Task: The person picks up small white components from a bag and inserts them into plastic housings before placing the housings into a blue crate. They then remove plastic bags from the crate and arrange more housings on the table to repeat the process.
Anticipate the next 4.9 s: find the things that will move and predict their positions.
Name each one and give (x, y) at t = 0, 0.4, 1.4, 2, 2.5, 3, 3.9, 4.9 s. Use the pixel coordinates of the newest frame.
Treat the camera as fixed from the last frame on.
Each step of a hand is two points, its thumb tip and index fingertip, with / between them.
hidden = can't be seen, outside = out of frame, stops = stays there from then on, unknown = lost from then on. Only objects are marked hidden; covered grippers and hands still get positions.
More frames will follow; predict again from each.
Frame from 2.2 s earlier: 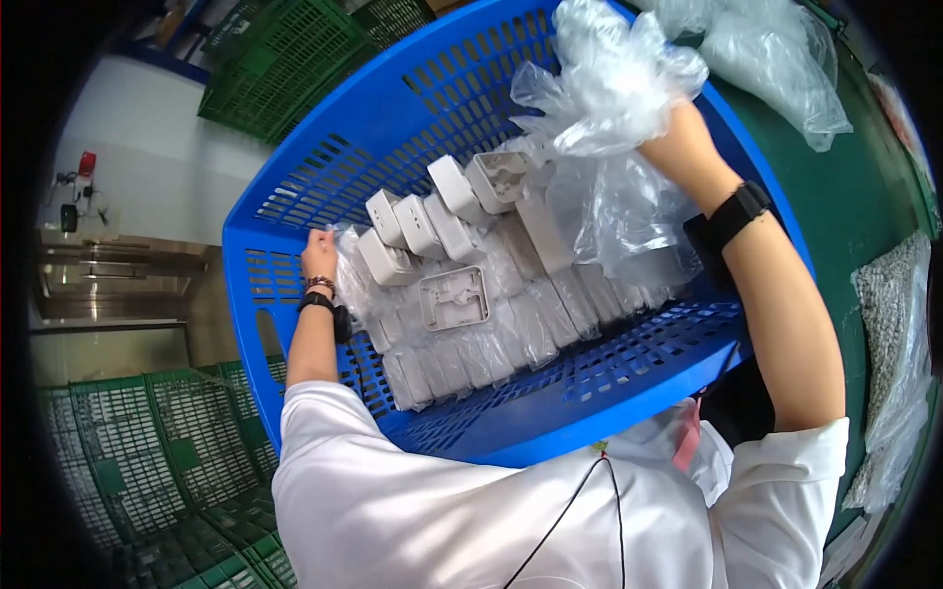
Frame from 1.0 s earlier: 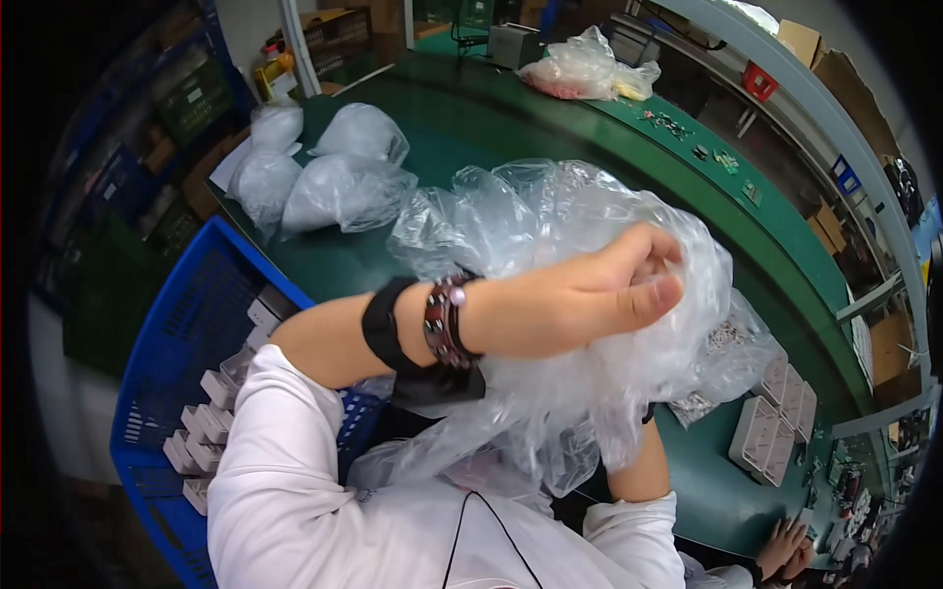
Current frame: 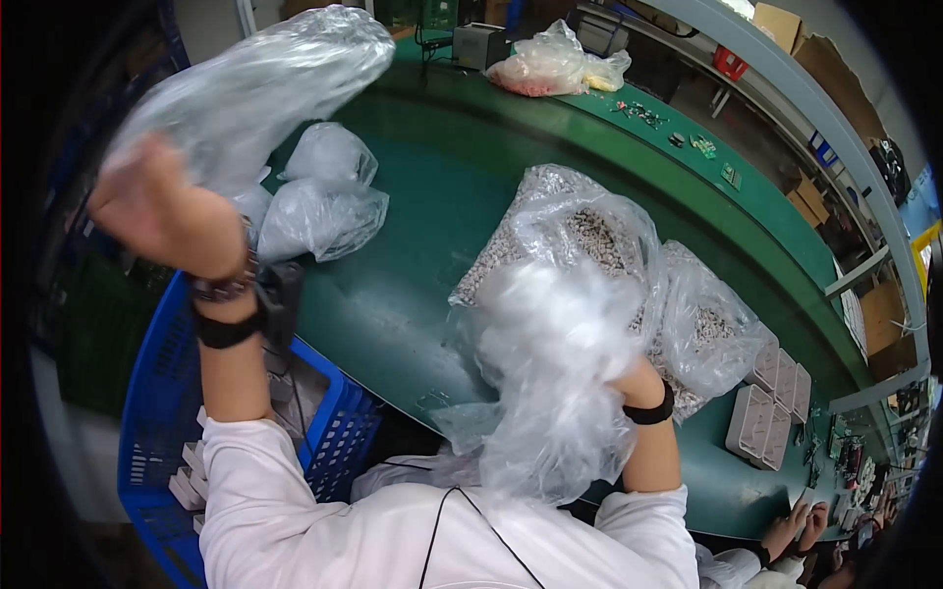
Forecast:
bunch of crumpled clear plastic bags: (553, 365) (523, 385) (452, 295) (537, 393) (461, 379) (530, 215) (543, 209) (266, 157)
single clear plastic bag: (250, 88) (405, 184) (410, 178) (410, 178) (438, 212) (484, 231) (518, 234) (266, 155)
left hand: (165, 138)/(160, 151) (413, 258)/(418, 218) (446, 292)/(458, 275) (528, 402)/(557, 340) (443, 221)/(445, 210) (526, 445)/(526, 444) (474, 356)/(484, 323) (208, 300)/(187, 290)
right hand: (555, 352)/(550, 299) (529, 405)/(501, 352) (448, 328)/(444, 268) (517, 371)/(503, 324) (455, 372)/(442, 314) (534, 250)/(512, 219) (490, 267)/(517, 217) (419, 377)/(407, 364)

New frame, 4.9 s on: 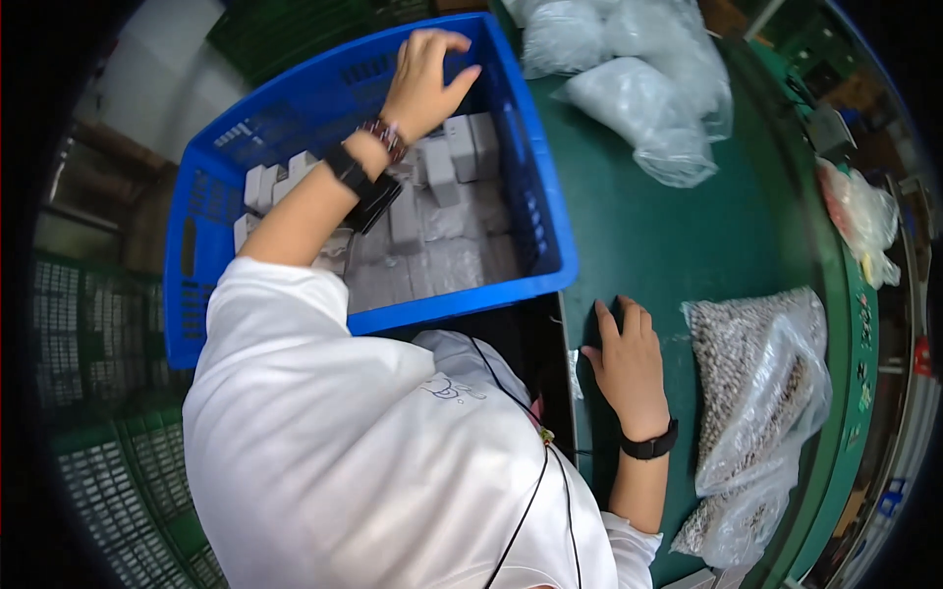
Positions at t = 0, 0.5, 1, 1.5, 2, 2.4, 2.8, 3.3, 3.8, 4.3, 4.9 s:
white plastic housing: hidden (352, 159) (352, 159) (352, 159) (352, 159) (394, 148) (396, 137) (366, 217) (353, 216) stops
white plastic housing: hidden hidden hidden (416, 194) (416, 194) (416, 194) (416, 194) (416, 194) (425, 226) (412, 222) (413, 229)
white plastic housing: hidden hidden hidden (416, 214) (416, 214) (442, 198) (445, 205) (441, 208) (437, 212) (433, 216) (438, 210)
white plastic housing: hidden hidden hidden (440, 182) (444, 181) (478, 159) (478, 159) (478, 159) (478, 159) (478, 159) (451, 176)
white plastic housing: hidden hidden hidden (462, 172) (464, 169) (497, 167) (497, 167) (497, 167) (497, 167) (497, 167) (482, 172)
white plastic housing: (393, 163) (393, 163) (398, 160) (403, 156) (400, 153) (436, 128) stops
left hand: (475, 71)/(463, 43) (447, 208)/(424, 172) (487, 157)/(483, 133) (415, 173)/(412, 152) (388, 182)/(361, 166) (422, 168)/(393, 161) (402, 166)/(379, 131) (377, 248)/(350, 207) (419, 257)/(413, 222) (408, 224)/(401, 222) (370, 231)/(348, 217)
right hand: (600, 333)/(604, 315) (410, 63)/(422, 64) (439, 138)/(445, 133) (440, 213)/(459, 191) (441, 212)/(458, 192) (417, 257)/(398, 231) (440, 264)/(431, 249) (405, 214)/(412, 207) (410, 175)/(409, 174) (438, 219)/(430, 202) (473, 184)/(481, 174)

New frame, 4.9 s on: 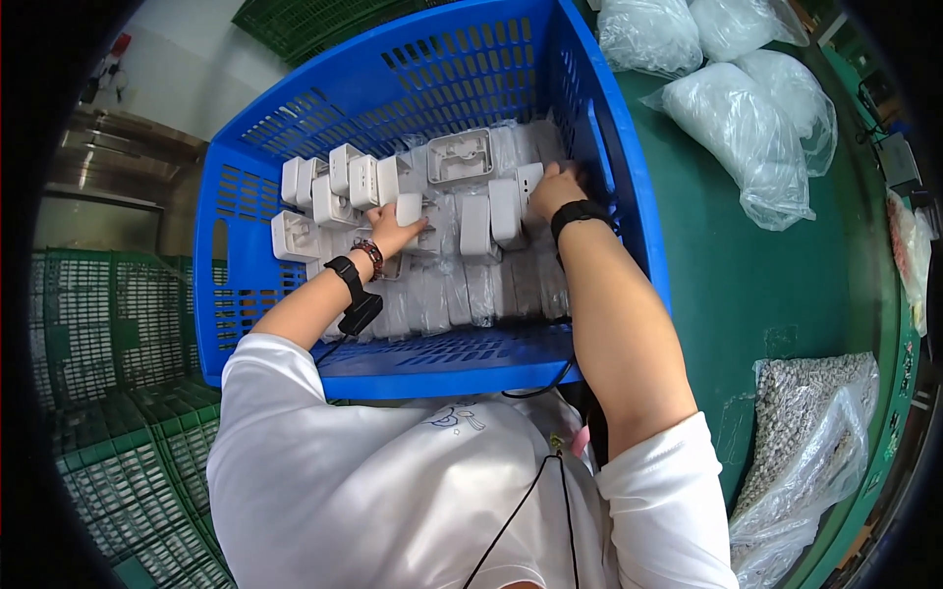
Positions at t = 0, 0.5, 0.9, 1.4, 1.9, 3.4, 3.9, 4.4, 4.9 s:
white plastic housing: (410, 211) (441, 217) (436, 234) (329, 141) (756, 463) (712, 453) (741, 393) stops
white plastic housing: (474, 225) (485, 225) (475, 239) (371, 132) (730, 491) (699, 512) (699, 512) (728, 464) (730, 417)
white plastic housing: (504, 211) (511, 213) (498, 220) (383, 105) (760, 528) (693, 538) stops
white plastic housing: (529, 188) (519, 190) (504, 198) (330, 45) (786, 569) (697, 553) (692, 550) stops
white plastic housing: (566, 184) (554, 182) (535, 178) outside (791, 570) (695, 573) (677, 573) (661, 588) (661, 588)
left hand: (426, 227)/(401, 208) (454, 205)/(445, 211) (453, 220)/(467, 225) (340, 136)/(384, 112) (761, 471)/(790, 369) (648, 465)/(718, 444) (702, 450)/(755, 410) (661, 486)/(701, 450) (659, 436)/(699, 428)
right hand: (545, 184)/(554, 172) (538, 199)/(575, 179) (522, 188)/(547, 175) (433, 48)/outside (752, 579)/(799, 584) (627, 549)/(676, 561) outside outside (647, 555)/(685, 564)

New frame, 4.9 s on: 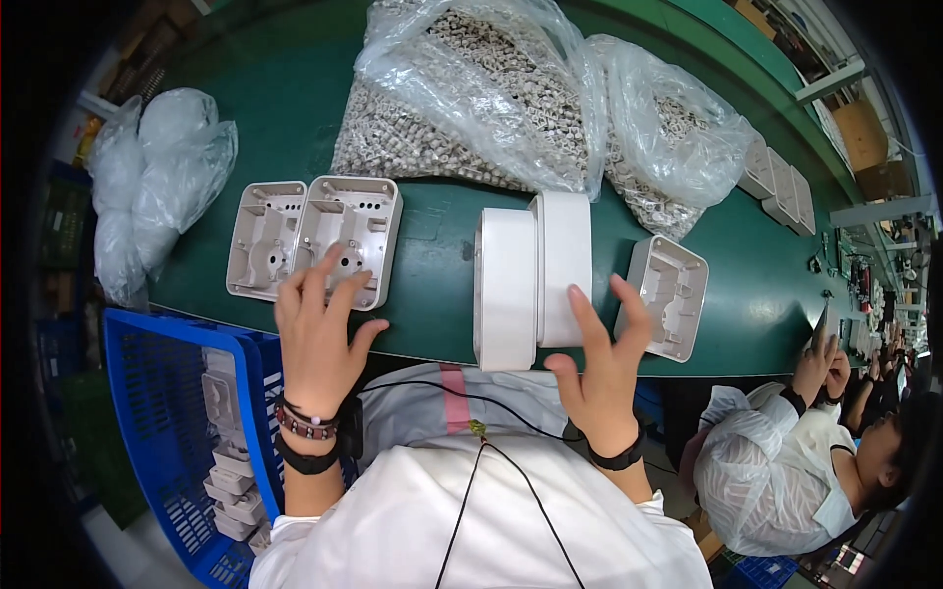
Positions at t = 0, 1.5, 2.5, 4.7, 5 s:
white plastic housing: (268, 240) (268, 240) (286, 253) (308, 234) (308, 234)
white plastic housing: (348, 240) (345, 240) (386, 249) (399, 253) (399, 253)
white plastic housing: (505, 287) (460, 255) (495, 270) stops
white plastic housing: (563, 268) (587, 297) stops
white plastic housing: (666, 297) (661, 302) (671, 278) stops
white plastic housing: (216, 406) (216, 406) (216, 406) (270, 426) (179, 241)
left hand: (374, 322)/(358, 281) (460, 347)/(484, 309) (398, 239)/(331, 202) (238, 424)/(242, 429) (147, 442)/(134, 430)
right hand: (549, 346)/(577, 291) (659, 263)/(644, 228) (678, 291)/(700, 268) (371, 472)/(347, 467) (217, 288)/(222, 276)

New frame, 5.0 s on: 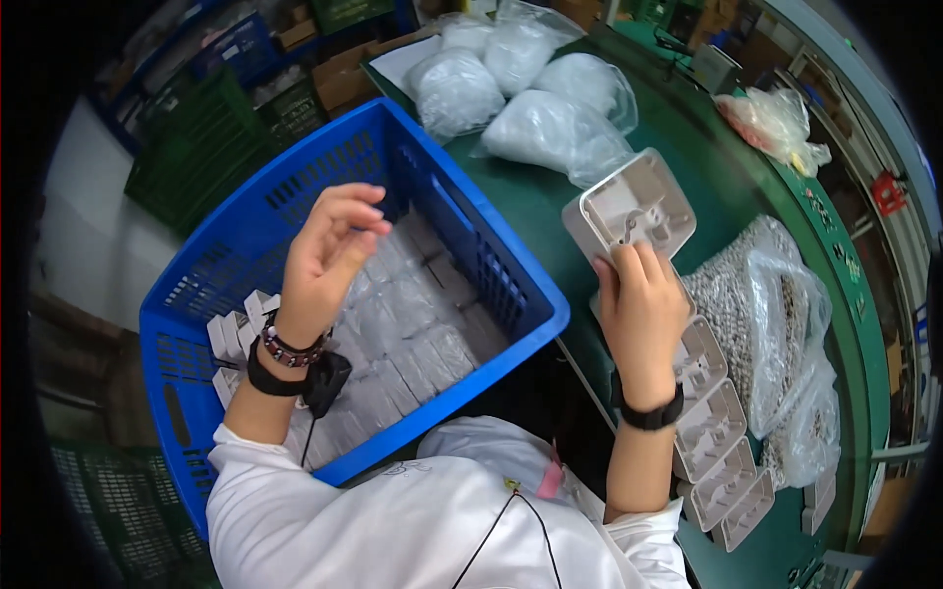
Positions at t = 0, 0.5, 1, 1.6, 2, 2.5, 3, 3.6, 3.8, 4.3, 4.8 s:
large stuffed clear plastic bag: (556, 135) (556, 135) (527, 89) (492, 89) stops
white plastic housing: (631, 211) (591, 228) (591, 228) (591, 228) (591, 228) (591, 228) (591, 228) (591, 228) (591, 228) (591, 228) (587, 236)
white plastic housing: hidden (304, 367) (319, 381) (343, 265) (687, 141) (707, 225) stops
white plastic housing: hidden (276, 320) (276, 320) (277, 315) (278, 312) (301, 294) (287, 218) (670, 123) (654, 169) (668, 183) (668, 183)
left hand: (373, 237)/(376, 212) (336, 386)/(321, 345) (349, 411)/(341, 375) (320, 305)/(327, 283) (315, 319)/(298, 291) (306, 311)/(304, 292) (265, 217)/(263, 189) (594, 103)/(599, 96) (582, 122)/(594, 122) (583, 144)/(593, 131) (585, 207)/(585, 185)
right hand: (602, 265)/(617, 266) (583, 188)/(579, 151) (524, 122)/(527, 93) (406, 331)/(337, 292) (722, 159)/(706, 114) (712, 262)/(712, 241) (765, 329)/(764, 291) (753, 553)/(776, 513) (754, 555)/(777, 517) (738, 563)/(764, 543) (695, 545)/(714, 534)

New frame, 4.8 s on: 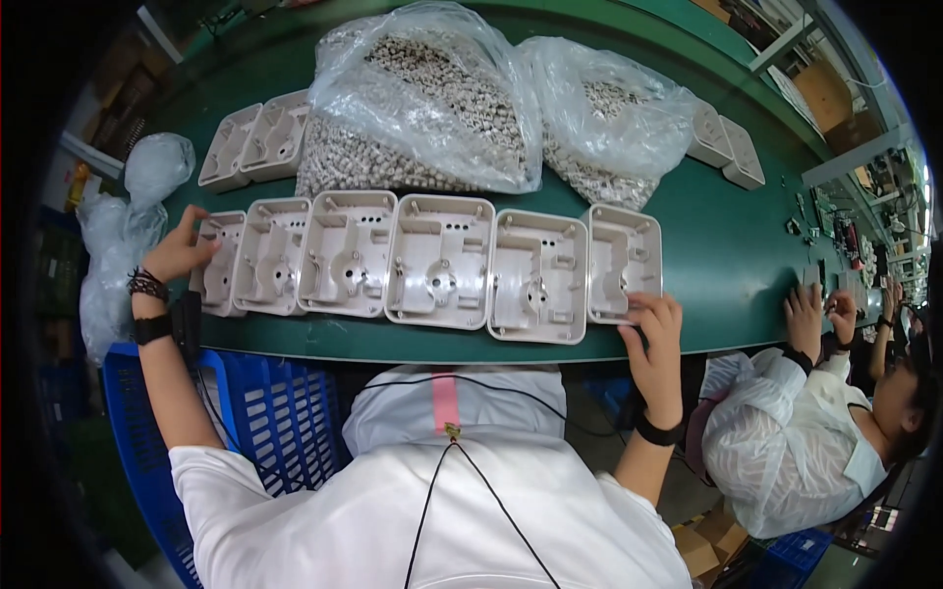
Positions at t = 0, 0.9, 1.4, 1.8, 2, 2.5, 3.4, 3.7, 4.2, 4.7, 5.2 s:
handful of small white components: hidden hidden hidden hidden hidden (431, 317) (472, 253) (475, 264) (458, 256) (438, 247) (333, 238)
small white button component: hidden hidden hidden hidden hidden hidden (488, 250) (538, 255) (537, 317) (652, 227) hidden
left hand: (213, 239)/(205, 223) (149, 328)/(162, 308) (288, 280)/(305, 256) (365, 243)/(423, 226) (423, 278)/(486, 259) (434, 270)/(469, 260) (484, 197)/(507, 220) (533, 269)/(521, 280) (544, 302)/(529, 324) (417, 233)/(443, 273) (299, 189)/(336, 234)
right hand: (623, 332)/(628, 305) (453, 109)/(436, 101) (429, 40)/(445, 37) (363, 319)/(353, 299) (423, 355)/(428, 334) (447, 343)/(457, 324) (463, 276)/(495, 240) (539, 279)/(559, 250) (540, 323)/(543, 297) (672, 241)/(676, 235) (639, 254)/(637, 250)

